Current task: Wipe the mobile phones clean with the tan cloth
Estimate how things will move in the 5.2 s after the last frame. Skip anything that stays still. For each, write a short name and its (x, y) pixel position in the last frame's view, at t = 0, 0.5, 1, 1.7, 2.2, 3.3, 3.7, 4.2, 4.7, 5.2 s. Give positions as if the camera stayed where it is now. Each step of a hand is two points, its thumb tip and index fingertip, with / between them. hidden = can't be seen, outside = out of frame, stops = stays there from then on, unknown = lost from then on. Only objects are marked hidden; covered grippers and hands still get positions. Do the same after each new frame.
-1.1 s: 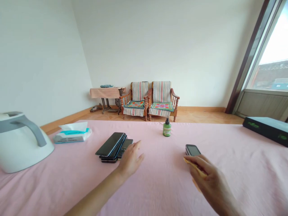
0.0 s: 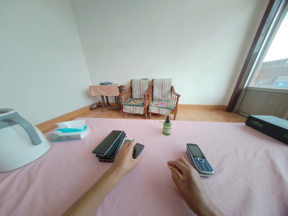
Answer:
black keypad phone: (136, 152) (156, 176) (159, 181) (160, 181) stops
tan cloth: (176, 172) (177, 171) (179, 173) (166, 173) (170, 177) (158, 166) (159, 168) (160, 171) (161, 175) (164, 166)
left hand: (136, 156)/(135, 141) (156, 178)/(155, 153) (159, 205)/(157, 154) (162, 212)/(158, 153) outside/(159, 159) (162, 215)/(157, 170) (163, 215)/(157, 170) (162, 215)/(157, 170) (161, 214)/(157, 169) (162, 213)/(158, 168)
right hand: (171, 168)/(166, 166) (173, 167)/(168, 167) (174, 166)/(170, 166) (168, 172)/(163, 174) (170, 176)/(164, 179) (161, 164)/(157, 169) (160, 164)/(155, 169) (160, 171)/(154, 175) (162, 174)/(155, 179) (163, 165)/(159, 168)

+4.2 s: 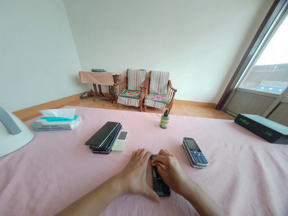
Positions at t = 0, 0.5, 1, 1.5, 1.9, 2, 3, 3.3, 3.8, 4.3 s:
tan cloth: (158, 164) (159, 168) (162, 159) (160, 165) (158, 164) (155, 160) (175, 172) (164, 161) (158, 158) (156, 160)
right hand: (158, 164)/(152, 167) (160, 167)/(153, 171) (161, 158)/(157, 161) (159, 165)/(154, 169) (158, 164)/(154, 168) (158, 163)/(153, 167) (173, 169)/(168, 172) (165, 159)/(161, 162) (161, 159)/(156, 164) (160, 159)/(155, 162)

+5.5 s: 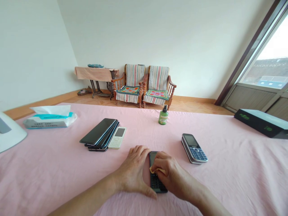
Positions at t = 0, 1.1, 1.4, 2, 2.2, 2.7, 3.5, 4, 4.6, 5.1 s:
tan cloth: (155, 170) (155, 161) (155, 161) (154, 163) (153, 157) (162, 156) (161, 153) (174, 167) (162, 154) (165, 160)
left hand: (158, 201)/(155, 158) (158, 200)/(154, 159) (157, 201)/(154, 159) (158, 201)/(154, 160) (158, 202)/(153, 159) (158, 205)/(155, 154) (158, 201)/(154, 155) (157, 200)/(154, 151) (158, 197)/(155, 154) (158, 197)/(155, 154)
right hand: (164, 172)/(156, 177) (162, 164)/(155, 167) (159, 162)/(153, 166) (156, 159)/(150, 164) (156, 157)/(150, 161) (164, 155)/(159, 158) (161, 153)/(156, 155) (170, 156)/(165, 157) (166, 156)/(161, 159) (166, 158)/(162, 161)

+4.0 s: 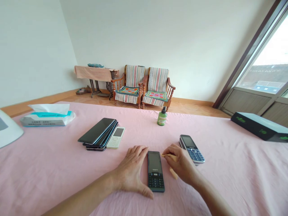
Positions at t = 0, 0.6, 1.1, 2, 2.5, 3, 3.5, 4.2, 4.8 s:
tan cloth: (171, 167) (160, 154) (163, 160) (162, 163) (157, 152) (152, 152) (154, 153) (153, 156) (151, 163)
left hand: (154, 200)/(152, 151) (155, 196)/(153, 154) (154, 197)/(153, 154) (156, 203)/(154, 162) (153, 197)/(157, 177) (154, 198)/(157, 180) (152, 195)/(157, 177) stops
right hand: (168, 156)/(163, 158) (163, 157)/(159, 159) (163, 158)/(159, 161) (164, 160)/(159, 163) (157, 151)/(152, 155) (156, 152)/(150, 155) (155, 153)/(150, 156) (154, 156)/(148, 159) (155, 160)/(149, 164)

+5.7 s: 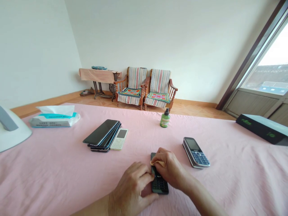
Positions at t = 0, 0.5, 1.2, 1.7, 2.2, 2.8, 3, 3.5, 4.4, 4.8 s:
tan cloth: (156, 163) (155, 164) (154, 162) (153, 158) (153, 160) (154, 154) (160, 154) (162, 157) (162, 169) (162, 170)
left hand: (157, 199)/(157, 183) (157, 198)/(156, 185) (157, 199)/(155, 185) (157, 200)/(155, 185) (156, 199)/(157, 183) (157, 199)/(158, 183) (157, 199)/(158, 183) (157, 200)/(158, 181) (155, 194)/(158, 182) (154, 192)/(156, 163)
right hand: (159, 165)/(152, 169) (158, 163)/(151, 167) (158, 160)/(152, 164) (157, 160)/(151, 162) (157, 161)/(150, 164) (160, 154)/(154, 157) (162, 155)/(156, 157) (166, 159)/(160, 161) (167, 171)/(158, 174) (168, 172)/(159, 176)

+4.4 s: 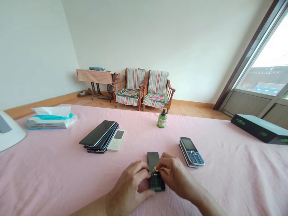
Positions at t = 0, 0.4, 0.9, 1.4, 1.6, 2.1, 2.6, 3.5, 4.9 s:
tan cloth: (158, 169) (158, 170) (162, 173) (161, 175) (158, 174) (160, 174) (155, 174) (157, 176) (154, 174)
left hand: (150, 194)/(154, 182) (150, 192)/(152, 163) (152, 197)/(154, 165) (154, 198)/(154, 166) (153, 198)/(154, 166) (154, 197)/(154, 166) (154, 198)/(154, 168) (154, 197)/(155, 167) (154, 202)/(152, 176)
right hand: (162, 171)/(154, 174) (164, 172)/(155, 175) (165, 174)/(157, 179) (162, 175)/(157, 181) (161, 175)/(155, 181) (162, 174)/(155, 180) (161, 174)/(153, 181) (161, 176)/(153, 181) (159, 177)/(152, 182)

